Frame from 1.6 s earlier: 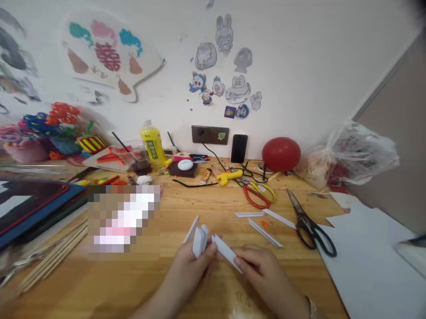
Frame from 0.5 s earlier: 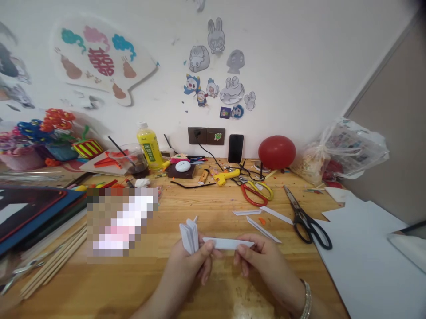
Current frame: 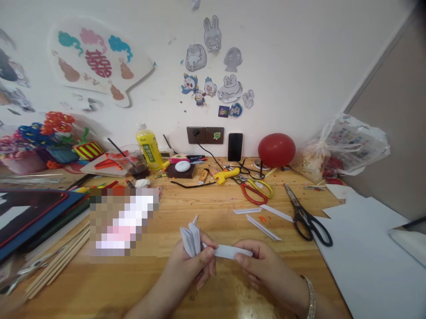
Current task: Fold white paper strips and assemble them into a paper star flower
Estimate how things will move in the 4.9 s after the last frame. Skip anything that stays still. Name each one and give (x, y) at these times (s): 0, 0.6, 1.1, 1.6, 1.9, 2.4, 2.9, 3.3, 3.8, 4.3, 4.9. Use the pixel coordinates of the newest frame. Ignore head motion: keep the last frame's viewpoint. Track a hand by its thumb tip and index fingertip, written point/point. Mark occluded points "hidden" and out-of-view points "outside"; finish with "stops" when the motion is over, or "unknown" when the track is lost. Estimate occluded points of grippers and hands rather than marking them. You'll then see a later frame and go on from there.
bundle of folded white paper strips: (191, 240) (190, 238) (206, 237) (227, 262) (227, 264) (229, 258) (230, 257) (228, 263) (233, 266) (229, 259) (228, 250)
left hand: (214, 246)/(212, 248) (215, 237)/(214, 243) (212, 233)/(222, 246) (229, 249)/(234, 272) (225, 249)/(231, 280) (230, 255)/(242, 267) (232, 255)/(241, 275) (225, 254)/(242, 263) (228, 263)/(237, 283) (229, 268)/(225, 273) (220, 256)/(222, 245)
right hand: (234, 254)/(234, 261) (236, 244)/(240, 256) (239, 240)/(242, 251) (231, 259)/(233, 269) (235, 261)/(235, 273) (231, 262)/(229, 260) (233, 261)/(229, 259) (231, 264)/(230, 266) (226, 271)/(227, 270) (243, 256)/(240, 258) (244, 252)/(236, 247)

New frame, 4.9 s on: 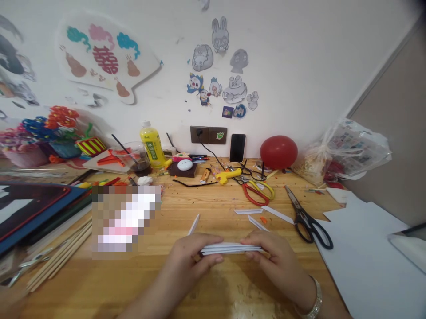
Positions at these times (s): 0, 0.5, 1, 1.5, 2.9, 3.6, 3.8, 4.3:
bundle of folded white paper strips: (230, 249) (229, 242) (229, 241) (220, 242) (224, 234) (224, 234) (222, 244) (223, 256)
left hand: (222, 255)/(225, 244) (218, 246)/(224, 235) (218, 246)/(223, 241) (231, 243)/(231, 247) (236, 232)/(228, 244) (232, 250)/(234, 234) (231, 266)/(229, 244) (232, 278)/(230, 269)
right hand: (246, 252)/(238, 247) (244, 245)/(236, 230) (250, 238)/(242, 231) (241, 244)/(232, 250) (232, 240)/(227, 253) (238, 250)/(233, 255) (238, 261)/(233, 262) (236, 279)/(227, 274)

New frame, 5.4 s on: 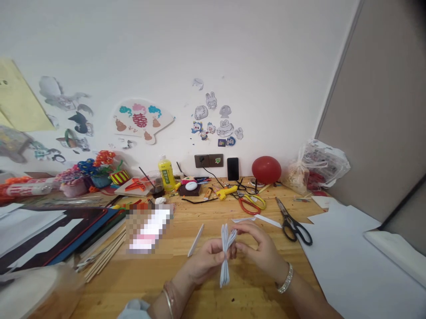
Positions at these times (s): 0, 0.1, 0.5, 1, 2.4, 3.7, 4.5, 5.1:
bundle of folded white paper strips: (226, 254) (224, 252) (228, 257) (233, 269) (235, 269) (232, 246) (232, 252) (234, 257)
left hand: (225, 256)/(229, 262) (224, 253)/(228, 259) (228, 258)/(233, 266) (233, 265)/(236, 279) (236, 267)/(239, 275) (234, 250)/(244, 244) (229, 245)/(233, 262) (232, 246)/(234, 270)
right hand: (236, 243)/(232, 230) (237, 242)/(235, 233) (237, 246)/(235, 240) (239, 255)/(237, 259) (242, 254)/(237, 246) (238, 237)/(226, 232) (236, 238)/(227, 242) (236, 245)/(229, 248)

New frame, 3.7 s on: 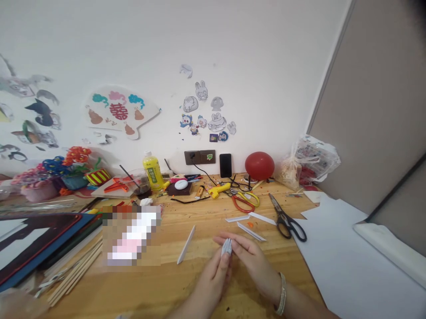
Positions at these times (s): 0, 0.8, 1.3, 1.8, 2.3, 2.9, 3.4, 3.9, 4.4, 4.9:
bundle of folded white paper strips: (226, 250) (226, 257) (229, 262) (229, 249) (228, 249) (230, 260) (232, 256) (232, 248) (233, 247) (230, 238)
left hand: (229, 254)/(239, 246) (223, 249)/(227, 266) (226, 251)/(229, 276) (227, 249)/(230, 265) (229, 252)/(231, 266) (231, 252)/(237, 246) (237, 253)/(235, 266) (236, 254)/(235, 260) (230, 252)/(236, 243) (228, 248)/(232, 259)
right hand: (233, 241)/(219, 235) (231, 241)/(221, 246) (231, 250)/(223, 253) (227, 250)/(220, 252) (230, 246)/(219, 253) (231, 240)/(220, 249) (236, 229)/(230, 243) (231, 238)/(230, 243) (236, 230)/(232, 237) (237, 232)/(230, 237)

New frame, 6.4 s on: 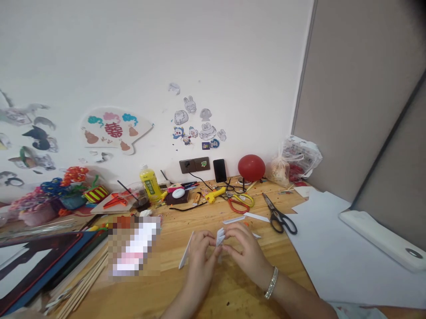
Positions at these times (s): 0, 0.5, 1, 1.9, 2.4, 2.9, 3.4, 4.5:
bundle of folded white paper strips: (220, 239) (219, 250) (218, 252) (219, 254) (220, 255) (222, 257) (222, 261) (222, 262)
left hand: (221, 244)/(219, 250) (221, 244)/(215, 254) (220, 246)/(214, 252) (221, 249)/(214, 255) (223, 251)/(219, 257) (225, 255)/(227, 252) (226, 257)/(226, 257) (229, 260)/(224, 260)
right hand: (223, 245)/(223, 241) (222, 250)/(216, 238) (227, 284)/(216, 235) (223, 291)/(216, 240) (222, 290)/(217, 243) (224, 289)/(217, 244) (219, 280)/(221, 250) (215, 269)/(220, 257)

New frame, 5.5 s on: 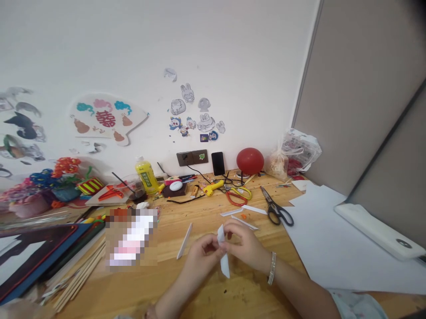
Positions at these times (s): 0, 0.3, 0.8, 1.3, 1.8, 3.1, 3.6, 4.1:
bundle of folded white paper strips: (223, 251) (224, 244) (222, 236) stops
left hand: (228, 247)/(221, 251) (229, 245)/(227, 246) (222, 240)/(225, 252) (221, 242)/(225, 249) (221, 240)/(224, 250) (223, 242)/(225, 253) stops
right hand: (219, 245)/(221, 241) (221, 236)/(224, 240) stops

